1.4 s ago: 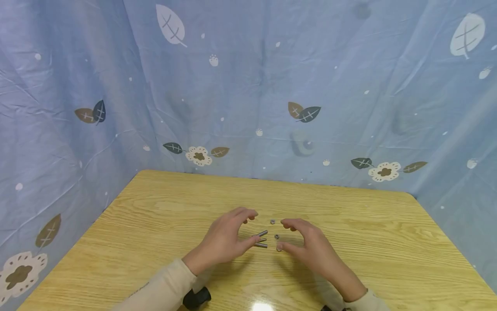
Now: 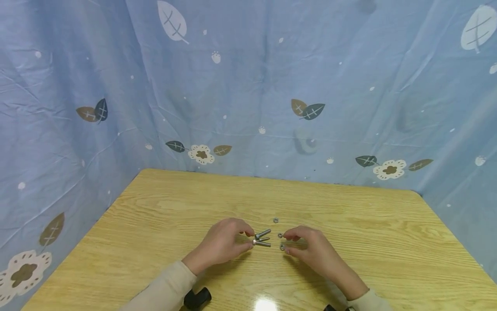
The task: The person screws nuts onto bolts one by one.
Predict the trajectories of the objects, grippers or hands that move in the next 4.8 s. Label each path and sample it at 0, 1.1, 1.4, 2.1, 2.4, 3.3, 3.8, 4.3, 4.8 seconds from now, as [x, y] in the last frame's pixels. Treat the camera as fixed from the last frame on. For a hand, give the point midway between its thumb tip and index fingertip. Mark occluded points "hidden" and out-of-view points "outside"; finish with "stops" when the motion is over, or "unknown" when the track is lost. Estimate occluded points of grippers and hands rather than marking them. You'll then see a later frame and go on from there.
large silver bolt: [263, 244] [263, 244] [263, 244] [263, 244] [263, 245] [267, 238] [269, 236] [270, 232] [270, 231]
large silver hex nut: [283, 248] [283, 247] [283, 248] [283, 247] [282, 246] [281, 239] [279, 236] [280, 231] [280, 231]
left hand: [255, 243] [256, 246] [257, 247] [258, 246] [257, 245] [261, 240] [263, 239] [264, 236] [265, 233]
right hand: [285, 246] [281, 250] [280, 250] [281, 250] [281, 250] [280, 239] [279, 236] stops

